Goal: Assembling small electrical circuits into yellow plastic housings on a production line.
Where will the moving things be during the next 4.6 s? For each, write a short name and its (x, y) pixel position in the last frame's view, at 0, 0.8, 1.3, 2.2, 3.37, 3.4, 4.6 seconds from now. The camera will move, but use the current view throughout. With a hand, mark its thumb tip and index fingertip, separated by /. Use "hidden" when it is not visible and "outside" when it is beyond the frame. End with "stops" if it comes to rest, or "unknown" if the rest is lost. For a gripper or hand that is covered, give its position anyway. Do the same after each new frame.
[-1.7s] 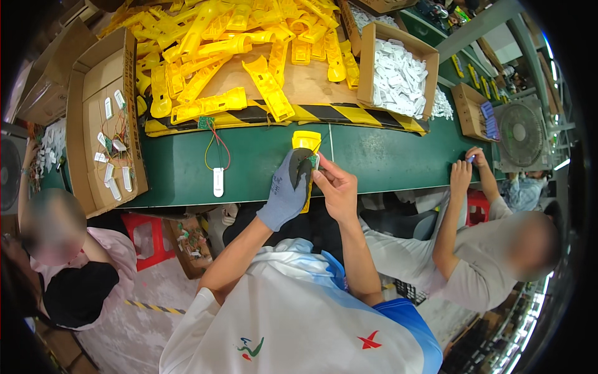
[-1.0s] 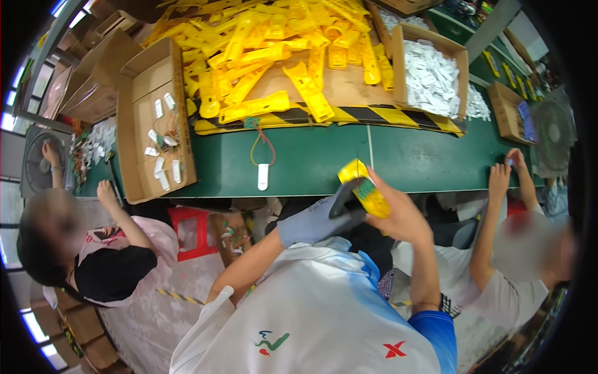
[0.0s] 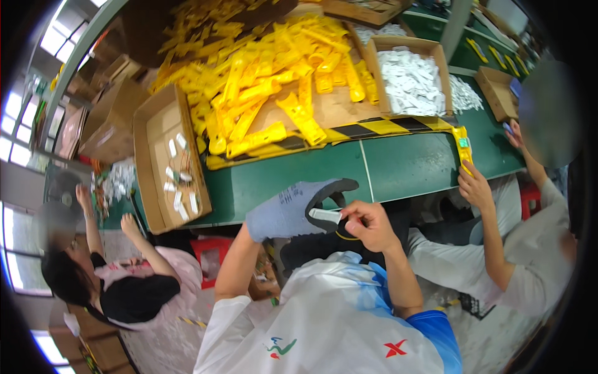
yellow plastic housing: (257, 139) (256, 172) (274, 187) (299, 200) (282, 169) (282, 169) (322, 192)
green circuit board wired to a white piece: (335, 221) (315, 202) (322, 194) (332, 230) (364, 183) (365, 183) (330, 181)
left hand: (335, 227)/(351, 183) (273, 164)/(263, 148) (285, 185)/(275, 177) (289, 182)/(301, 165) (263, 145)/(271, 145) (260, 146)/(268, 145) (309, 162)/(321, 168)
right hand: (344, 223)/(341, 221) (321, 207)/(321, 205) (323, 198)/(318, 187) (329, 229)/(317, 207) (370, 190)/(382, 177) (370, 189)/(383, 176) (340, 188)/(338, 182)

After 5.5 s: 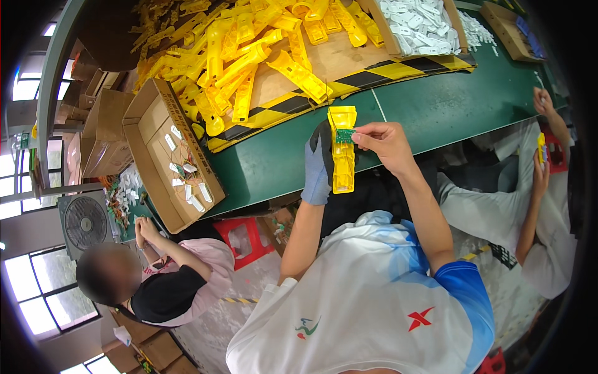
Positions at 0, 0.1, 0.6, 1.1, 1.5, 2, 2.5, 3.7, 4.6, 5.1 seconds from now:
small white plastic clip: hidden hidden hidden hidden (436, 43) (376, 127) (361, 141) (355, 138) (363, 138) (354, 138)
left hand: (327, 125)/(340, 124) (329, 126)/(342, 124) (338, 134)/(339, 120) (337, 138)/(332, 127) (347, 137)/(341, 127) (344, 133)/(334, 114) (353, 141)/(336, 113) (350, 146)/(346, 136) (355, 150)/(347, 133) (347, 144)/(343, 134)
right hand: (355, 137)/(353, 134) (356, 136)/(354, 133) (352, 133)/(353, 135) (353, 135)/(356, 136) (429, 42)/(431, 39) (379, 125)/(374, 105) (363, 140)/(357, 130) (358, 152)/(352, 129) (363, 148)/(357, 131) (355, 149)/(352, 130)

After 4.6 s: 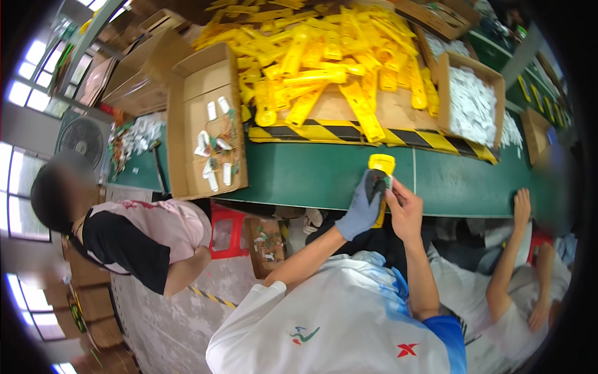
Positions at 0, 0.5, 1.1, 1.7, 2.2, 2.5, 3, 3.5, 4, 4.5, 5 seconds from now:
yellow plastic housing: (379, 189) (379, 189) (396, 197) (507, 162) (537, 231) stops
green circuit board wired to a white piece: (383, 181) (376, 179) (396, 196) hidden hidden hidden hidden hidden hidden hidden hidden
long shallow cardboard tray: (206, 122) (206, 122) (206, 122) (198, 137) (306, 175) (381, 168) (370, 107) (176, 105) (211, 111) stops
tangle of wired circuits with white pieces: (215, 145) (215, 145) (215, 145) (207, 162) (274, 216) (299, 201) (329, 183) (350, 170) (350, 170) (364, 162) (374, 157)
green circuit board wired to a white piece: hidden hidden hidden hidden hidden hidden hidden (402, 162) (404, 164) (424, 105) (463, 96)
left hand: (380, 191)/(378, 175) (375, 184)/(375, 174) (390, 211)/(386, 175) (222, 196)/(218, 208) (197, 294)/(198, 266) (221, 152)/(236, 140) (206, 116)/(223, 104) (184, 192)/(176, 194) (223, 179)/(221, 175) (363, 170)/(353, 140) (334, 89)/(316, 66)
right hand: (387, 192)/(388, 176) (381, 191)/(384, 173) (398, 219)/(405, 185) (510, 165)/(519, 163) (452, 162)/(476, 134) (470, 190)/(485, 169) (516, 163)/(505, 133) (408, 189)/(414, 171) (412, 170)/(415, 165) (430, 96)/(425, 88) (464, 99)/(463, 80)

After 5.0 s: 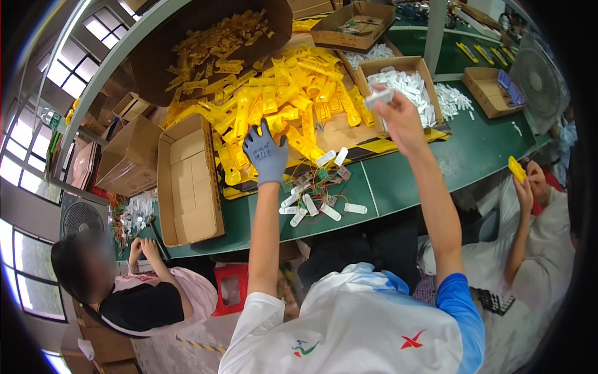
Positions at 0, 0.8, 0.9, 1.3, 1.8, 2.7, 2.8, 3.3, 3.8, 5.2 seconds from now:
green circuit board wired to a white piece: (377, 99) (349, 183) (349, 189) (352, 197) (358, 211) (354, 230) (350, 232) (339, 226) (367, 230) (358, 217)
yellow plastic housing: hidden (320, 191) (316, 194) (305, 194) (313, 209) (305, 181) (295, 175) (292, 182) (281, 181) (286, 174)
left hand: (281, 138)/(262, 123) (316, 191)/(305, 186) (312, 195)/(299, 191) (296, 195)/(283, 187) (302, 212)/(295, 202) (294, 171)/(285, 162) (281, 167)/(273, 157) (273, 170)/(265, 159) (259, 170)/(248, 159) (268, 163)/(261, 157)
right hand: (379, 101)/(375, 85) (345, 187)/(337, 174) (347, 194)/(339, 180) (351, 202)/(343, 190) (348, 216)/(346, 192) (366, 235)/(363, 217) (371, 240)/(366, 220) (349, 237)/(345, 214) (369, 247)/(372, 225) (368, 237)/(363, 212)

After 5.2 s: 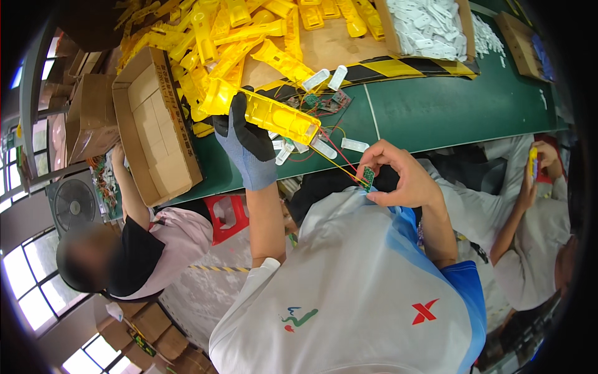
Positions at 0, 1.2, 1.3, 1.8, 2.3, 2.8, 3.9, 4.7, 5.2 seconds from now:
green circuit board wired to a white piece: (361, 174) (344, 137) (341, 134) (346, 139) (335, 140) (332, 139) (332, 141) (339, 147) (347, 148)
yellow plastic housing: (262, 110) (326, 149) (322, 147) (326, 150) (327, 150) (332, 152) (331, 157) (339, 154) (347, 161)
left hand: (235, 100)/(226, 91) (335, 145)/(323, 125) (329, 141)/(318, 123) (332, 137)/(319, 118) (303, 122)/(329, 125) (325, 137)/(327, 129) (329, 143)/(325, 124) (335, 148)/(323, 128) (348, 144)/(350, 131)
right hand: (370, 196)/(366, 163) (349, 122)/(353, 137) (352, 127)/(352, 130) (355, 142)/(354, 136) (346, 141)/(344, 134) (343, 138)/(341, 134) (341, 145)/(344, 144) (347, 152)/(351, 153) (429, 48)/(429, 43)

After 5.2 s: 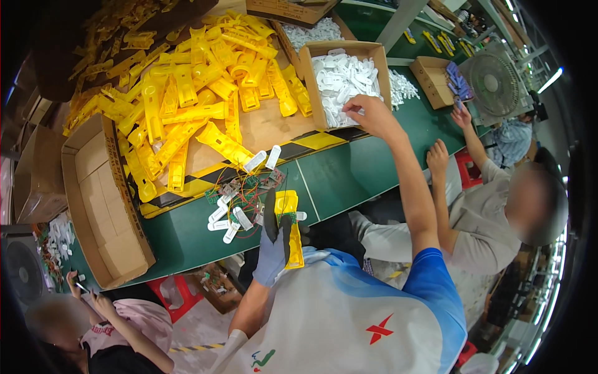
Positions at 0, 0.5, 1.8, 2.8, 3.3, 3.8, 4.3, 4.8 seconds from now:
green circuit board wired to a white piece: (288, 218) (286, 205) (286, 204) (293, 201) (292, 203) (289, 203) (287, 201) hidden
yellow plastic housing: (290, 229) (288, 220) (284, 213) (291, 209) (289, 210) (287, 211) (285, 211) (338, 200)
small white plastic clip: (356, 111) (356, 123) (293, 201) (299, 199) (297, 201) (293, 200) (292, 200) hidden
left hand: (289, 215)/(288, 203) (282, 203)/(283, 191) (284, 212)/(280, 196) (293, 208)/(289, 198) (290, 211)/(289, 200) (285, 211)/(284, 199) (285, 209)/(282, 197) (315, 231)/(309, 201)
right hand: (350, 116)/(351, 111) (356, 121)/(359, 121) (294, 214)/(292, 192) (300, 208)/(296, 194) (298, 209)/(294, 196) (295, 208)/(291, 196) (294, 208)/(291, 196) (344, 209)/(346, 174)

